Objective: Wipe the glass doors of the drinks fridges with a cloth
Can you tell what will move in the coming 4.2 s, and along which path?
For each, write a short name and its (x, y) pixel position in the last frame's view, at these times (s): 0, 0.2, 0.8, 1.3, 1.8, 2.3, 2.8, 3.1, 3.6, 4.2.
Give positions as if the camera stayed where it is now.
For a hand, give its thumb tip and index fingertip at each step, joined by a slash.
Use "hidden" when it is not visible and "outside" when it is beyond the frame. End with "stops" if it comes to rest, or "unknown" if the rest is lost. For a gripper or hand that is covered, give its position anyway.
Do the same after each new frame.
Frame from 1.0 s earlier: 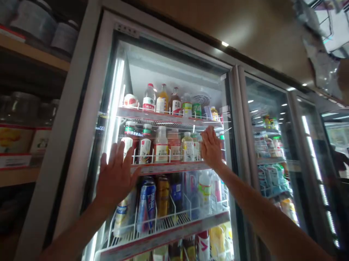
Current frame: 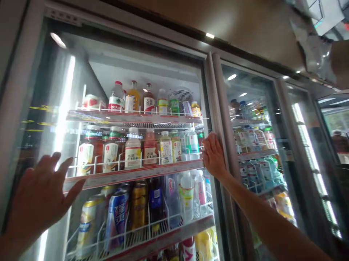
small white cloth: (213, 138) (212, 137) (169, 153) (180, 152) (198, 156) (141, 169) (142, 159) (136, 158) (134, 167) (209, 153)
left hand: (83, 178)/(70, 156) (83, 178)/(69, 155) (81, 191)/(66, 171) (82, 200)/(72, 180) (83, 202)/(73, 182) (85, 215)/(75, 195) (83, 224)/(78, 200) (84, 227)/(86, 200) (84, 225)/(82, 201) (88, 222)/(87, 199)
right hand: (204, 152)/(203, 138) (204, 152)/(204, 139) (162, 167)/(155, 153) (169, 168)/(165, 154) (185, 168)/(189, 153) (144, 186)/(138, 170) (138, 174)/(130, 161) (131, 179)/(127, 163) (133, 186)/(123, 171) (195, 163)/(195, 149)

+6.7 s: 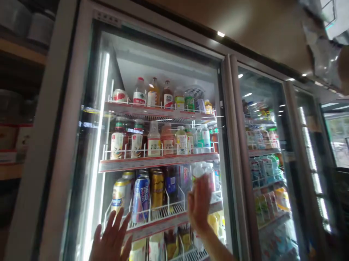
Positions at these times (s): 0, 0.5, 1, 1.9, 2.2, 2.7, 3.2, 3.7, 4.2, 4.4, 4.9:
small white cloth: (200, 180) (170, 195) (154, 196) (79, 218) (181, 209) (187, 191) (193, 175) (209, 151) (207, 163) (207, 168) (178, 148)
right hand: (189, 199)/(193, 184) (167, 217)/(166, 199) (149, 226)/(146, 204) (217, 211)/(216, 196) (210, 207)/(207, 193) (207, 203)/(204, 188) (223, 199)/(221, 184) (241, 190)/(241, 175) (246, 194)/(244, 179) (237, 192)/(235, 177) (220, 187)/(218, 172)

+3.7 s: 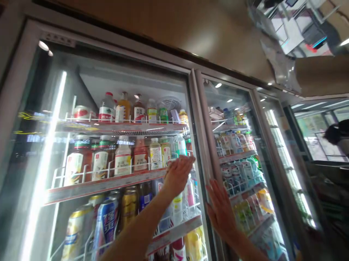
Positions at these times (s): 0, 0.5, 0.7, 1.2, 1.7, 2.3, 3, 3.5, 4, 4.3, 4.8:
small white cloth: (180, 164) (178, 176) (178, 182) (144, 165) (108, 176) (37, 196) hidden hidden hidden hidden hidden
left hand: (187, 183)/(196, 171) (193, 224)/(206, 210) (178, 201)/(190, 188) (154, 190)/(165, 176) (128, 224)/(146, 211) (54, 229)/(75, 206) (105, 217)/(123, 201) (256, 234)/(234, 213) (171, 206)/(179, 192) outside outside/(216, 252)
right hand: (210, 204)/(207, 187) (215, 207)/(211, 191) (206, 206)/(202, 190) (187, 204)/(182, 188) (167, 218)/(157, 202) (135, 241)/(121, 223) (161, 242)/(150, 220) (234, 237)/(223, 203) (221, 250)/(208, 219) (202, 260)/(190, 233) outside/(217, 240)

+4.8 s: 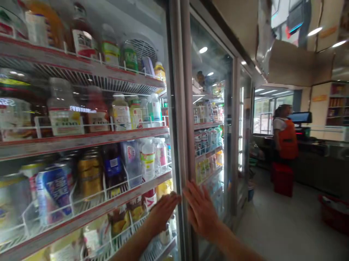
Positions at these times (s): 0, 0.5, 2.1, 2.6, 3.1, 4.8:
left hand: (166, 209)/(180, 197) (159, 219)/(174, 208) unknown
right hand: (192, 205)/(183, 189) (187, 209)/(178, 195) unknown

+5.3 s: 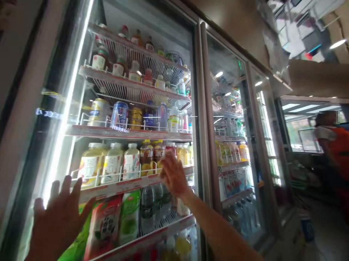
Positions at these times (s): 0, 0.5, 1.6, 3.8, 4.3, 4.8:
small white cloth: (168, 157) (200, 162) (194, 191) (76, 170) (119, 194) (138, 195)
left hand: (91, 199)/(80, 180) (103, 223)/(102, 202) (119, 248)/(124, 223) outside unknown
right hand: (166, 174)/(163, 161) (181, 178)/(183, 163) (188, 200)/(191, 187) (66, 211)/(57, 197) (125, 207)/(112, 194) (142, 208)/(130, 197)

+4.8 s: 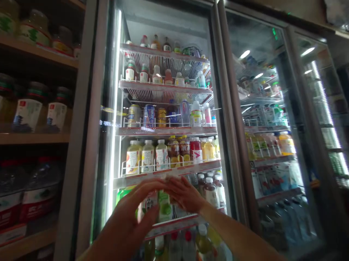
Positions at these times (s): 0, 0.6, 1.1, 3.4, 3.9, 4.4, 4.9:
small white cloth: (171, 181) (226, 158) (195, 189) (201, 172) (178, 183) (171, 177) (157, 167)
left hand: (147, 200)/(147, 182) (168, 211)/(166, 192) (165, 219)/(165, 202) (141, 207)/(140, 191) (126, 210)/(121, 191) (114, 223)/(108, 204) (105, 232)/(104, 212)
right hand: (175, 192)/(165, 182) (219, 177)/(220, 164) (197, 197)/(191, 185) (200, 186)/(196, 173) (177, 197)/(171, 184) (166, 195)/(160, 181) (149, 191)/(146, 176)

